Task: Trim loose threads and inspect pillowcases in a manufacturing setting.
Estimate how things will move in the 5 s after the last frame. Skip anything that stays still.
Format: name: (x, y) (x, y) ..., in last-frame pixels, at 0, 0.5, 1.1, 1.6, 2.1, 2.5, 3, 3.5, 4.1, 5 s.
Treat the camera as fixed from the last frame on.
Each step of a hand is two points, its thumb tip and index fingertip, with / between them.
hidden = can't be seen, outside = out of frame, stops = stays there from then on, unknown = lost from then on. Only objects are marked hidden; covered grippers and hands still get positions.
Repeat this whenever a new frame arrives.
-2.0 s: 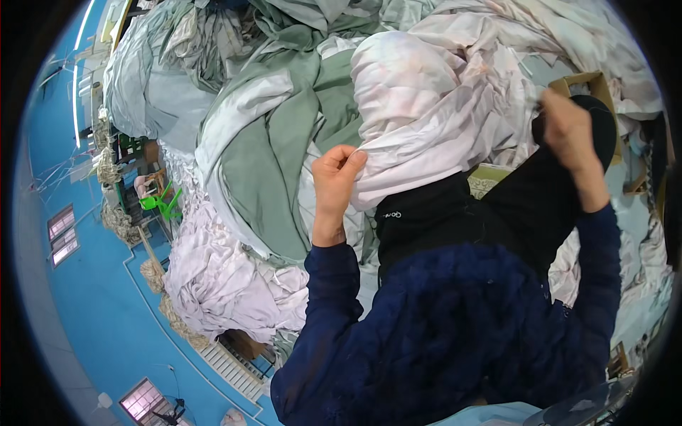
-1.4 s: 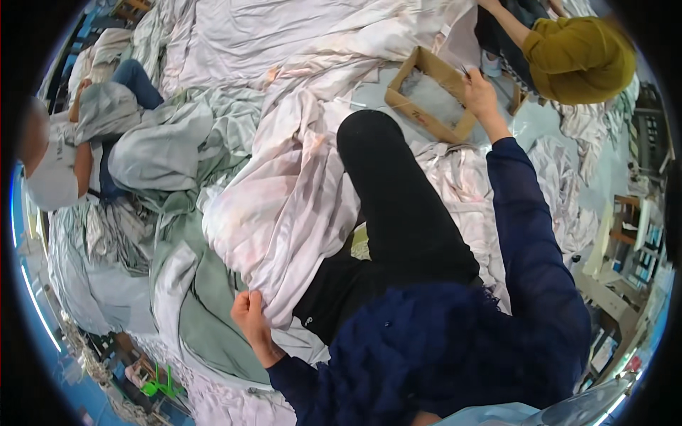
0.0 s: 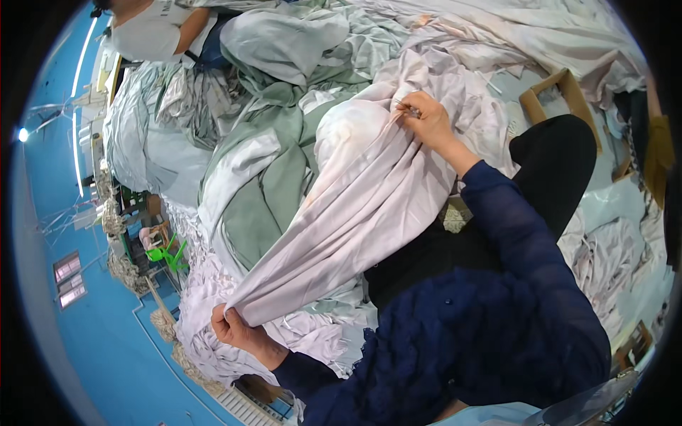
pale pink patterned fabric cover: (368, 192) (357, 199) (402, 152) (397, 148) (396, 125) (398, 120) (398, 128) stops
black thread snips: (410, 111) (438, 79) (485, 26) (428, 86) (404, 142) (405, 142) (416, 123) (419, 148) (418, 133) (430, 159)
left hand: (228, 309)/(229, 310) (222, 303)/(225, 305) (362, 185)/(347, 169) (371, 153)/(371, 150) (386, 147)/(386, 145) (388, 147)/(390, 147) (393, 148)/(391, 149) (390, 159)/(391, 158) (402, 158)/(404, 164) (402, 162)/(403, 160)
right hand: (405, 117)/(402, 106) (447, 31)/(441, 21) (471, 33)/(479, 34) (417, 96)/(414, 79) (401, 147)/(399, 134) (402, 147)/(400, 136) (414, 131)/(411, 123) (418, 157)/(415, 141) (411, 141)/(407, 134) (425, 166)/(426, 152)

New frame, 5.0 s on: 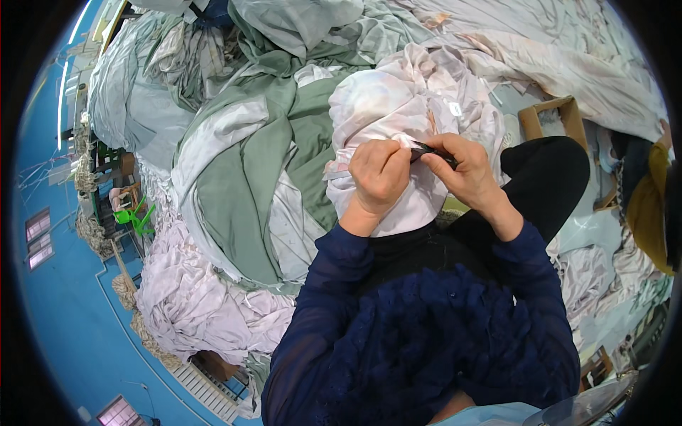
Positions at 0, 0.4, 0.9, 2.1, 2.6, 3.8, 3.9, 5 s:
black thread snips: (433, 152) (433, 154) (435, 149) (442, 148) (436, 150) (451, 146) (443, 150) (455, 158)
left hand: (403, 150)/(406, 148) (406, 157)/(407, 151) (405, 151)/(408, 151) (409, 156)/(410, 153) (411, 158)/(411, 156) (407, 157)/(410, 156) (408, 158)/(411, 160) (416, 151)/(425, 157)
right hand: (427, 158)/(430, 145) (430, 160)/(432, 145) (428, 155)/(435, 138) (443, 157)/(437, 139) (437, 158)/(433, 144) (438, 155)/(434, 125) (433, 159)/(428, 138) (446, 164)/(447, 151)

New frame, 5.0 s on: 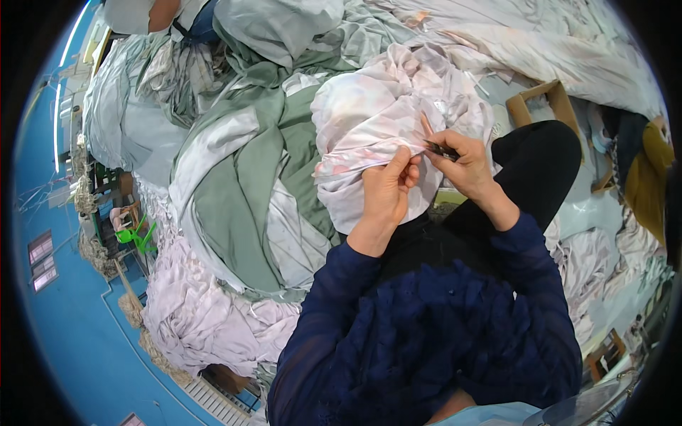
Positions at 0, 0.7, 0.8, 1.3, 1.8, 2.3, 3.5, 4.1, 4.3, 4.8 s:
pale pink patterned fabric cover: (386, 119) (395, 118) (395, 119) (392, 119) (392, 120) (394, 121) (392, 123) (396, 123) (392, 130) (371, 146)
black thread snips: (440, 150) (444, 164) (443, 164) (442, 162) (440, 162) (440, 162) (450, 160) (454, 161) (428, 160) (398, 205)
left hand: (401, 146)/(410, 152) (418, 151)/(424, 150) (418, 151)/(425, 151) (417, 149)/(423, 147) (416, 149)/(422, 145) (418, 149)/(421, 145) (418, 149)/(423, 146) (408, 155)/(411, 145) (356, 167)/(357, 153) (248, 180)/(257, 168)
right hand: (432, 157)/(431, 143) (438, 171)/(446, 158) (438, 170)/(446, 157) (437, 168)/(444, 156) (437, 168)/(443, 158) (438, 167)/(443, 157) (443, 165)/(448, 154) (438, 170)/(443, 138) (420, 176)/(421, 161) (408, 199)/(401, 193)

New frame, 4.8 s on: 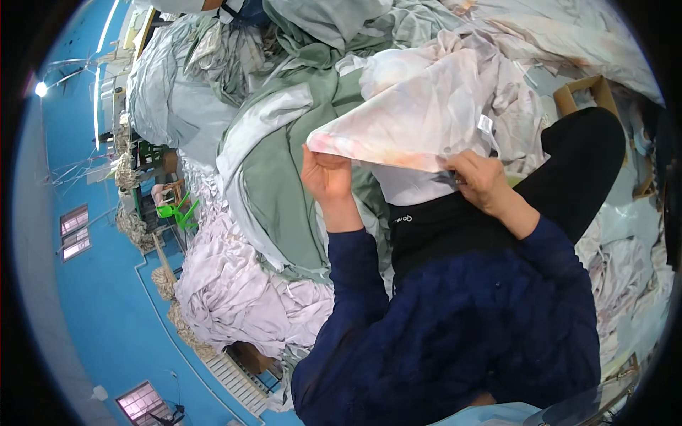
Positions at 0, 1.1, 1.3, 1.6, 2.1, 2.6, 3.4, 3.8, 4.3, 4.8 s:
black thread snips: (452, 178) (466, 191) (446, 162) (442, 158) (453, 149) (465, 140) (432, 150) (435, 145) (443, 142) (508, 124)
left hand: (301, 146)/(311, 134) (412, 164)/(413, 161) (416, 166)/(416, 162) (416, 167)/(414, 161) (417, 165)/(415, 160) (407, 156)/(411, 150) stops
right hand: (462, 173)/(455, 164) (458, 198)/(453, 179) (437, 172)/(436, 155) (435, 166)/(442, 165) (468, 130)/(470, 133) (461, 151)/(466, 149) (433, 158)/(437, 149) (438, 154)/(445, 149) (455, 148)/(455, 140) (522, 120)/(520, 115)

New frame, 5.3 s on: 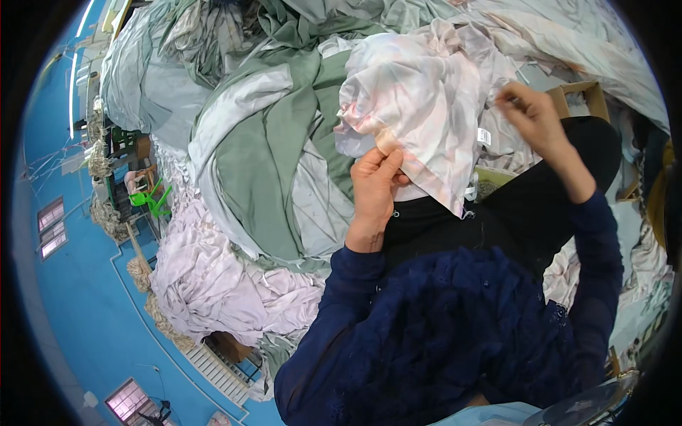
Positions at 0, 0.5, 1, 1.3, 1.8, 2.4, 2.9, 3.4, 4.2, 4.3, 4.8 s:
pale pink patterned fabric cover: (421, 104) (422, 95) (414, 101) (413, 103) (416, 100) (419, 107) (448, 91) (434, 97) (408, 111) stops
black thread snips: (511, 102) (408, 123) (410, 135) (425, 130) (427, 123) (566, 83) (635, 122) (635, 127) (568, 134) (552, 136) (426, 162)
left hand: (398, 150)/(403, 145) (408, 156)/(412, 153) (394, 151)/(402, 157) (390, 144)/(399, 142) (393, 145)/(400, 146) (375, 145)/(380, 149) (364, 140)/(369, 134) (357, 136)/(361, 129) (291, 103)/(297, 97) stops
right hand: (503, 106)/(502, 101) (401, 140)/(413, 132) (403, 148)/(410, 152) (416, 144)/(420, 150) (415, 135)/(420, 141) (556, 89)/(558, 94) (627, 118)/(625, 114) (630, 133)/(631, 123) (542, 138)/(535, 123) (515, 147)/(509, 134) (428, 174)/(426, 151)

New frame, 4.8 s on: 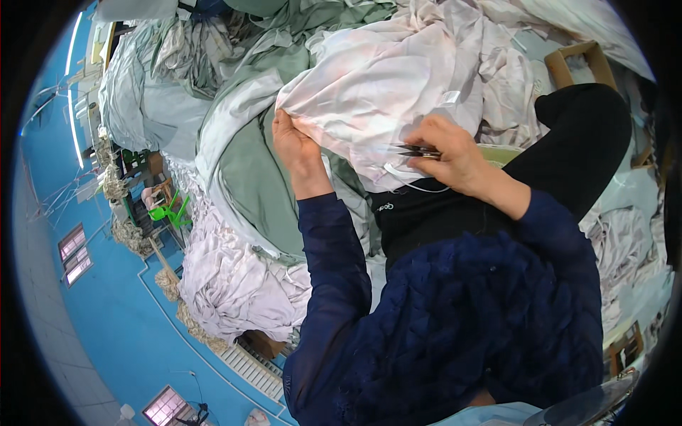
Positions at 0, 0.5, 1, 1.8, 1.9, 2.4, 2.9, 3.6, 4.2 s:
black thread snips: (416, 151) (419, 144) (421, 136) (448, 113) (431, 139) (393, 150) (436, 136) hidden hidden
left hand: (278, 111)/(284, 102) (288, 106)/(293, 101) (295, 107)/(302, 100) (355, 142)/(353, 127) (355, 142)/(353, 127) (354, 141)/(354, 127) (352, 141)/(352, 127) (313, 141)/(312, 129) (258, 198)/(258, 189)
right hand: (419, 163)/(413, 141) (430, 151)/(430, 143) (422, 151)/(426, 139) (429, 136)/(435, 139) (418, 146)/(424, 142) (405, 157)/(403, 148) (425, 139)/(429, 136) unknown

